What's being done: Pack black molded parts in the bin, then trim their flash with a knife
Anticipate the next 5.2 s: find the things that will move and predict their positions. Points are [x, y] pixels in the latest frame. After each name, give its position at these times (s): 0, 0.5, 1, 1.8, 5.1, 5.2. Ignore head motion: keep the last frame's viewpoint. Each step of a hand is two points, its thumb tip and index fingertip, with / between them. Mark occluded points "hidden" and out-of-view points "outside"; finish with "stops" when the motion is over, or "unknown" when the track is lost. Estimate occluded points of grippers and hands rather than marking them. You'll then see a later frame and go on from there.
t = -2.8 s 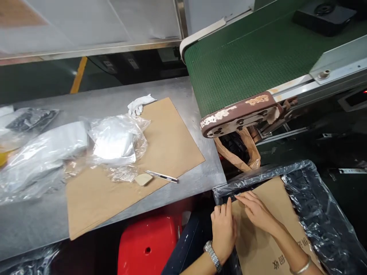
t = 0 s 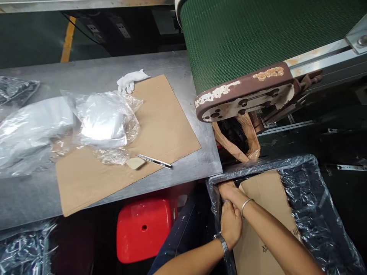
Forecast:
cardboard sheet with printed characters: [267, 223] [266, 225] [265, 226] [265, 224] [279, 240] [278, 240]
left hand: [235, 207]/[237, 203] [233, 205]/[234, 198] [232, 207]/[232, 200] [232, 205]/[222, 189] [237, 207]/[240, 201] [237, 207]/[240, 200]
right hand: [215, 193]/[216, 188] [218, 197]/[219, 192] [219, 193]/[220, 188] [224, 199]/[223, 194] [222, 196]/[223, 193] unknown

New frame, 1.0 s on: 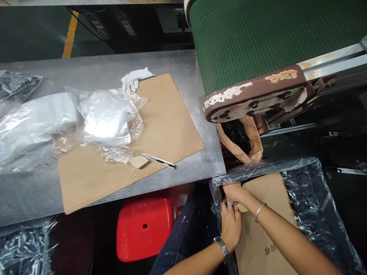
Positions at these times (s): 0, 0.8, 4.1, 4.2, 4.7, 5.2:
cardboard sheet with printed characters: [268, 228] [268, 226] [282, 242] [281, 242] [281, 241] [280, 240]
left hand: [235, 208]/[236, 201] [235, 206]/[225, 190] [241, 208]/[243, 202] [240, 208]/[243, 201] [238, 207]/[240, 202] [238, 210]/[238, 204]
right hand: [222, 194]/[222, 188] [226, 200]/[226, 194] [224, 196]/[225, 193] unknown

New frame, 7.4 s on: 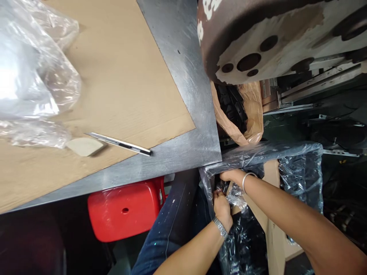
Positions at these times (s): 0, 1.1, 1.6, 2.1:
cardboard sheet with printed characters: hidden [286, 234] [292, 229] [288, 224]

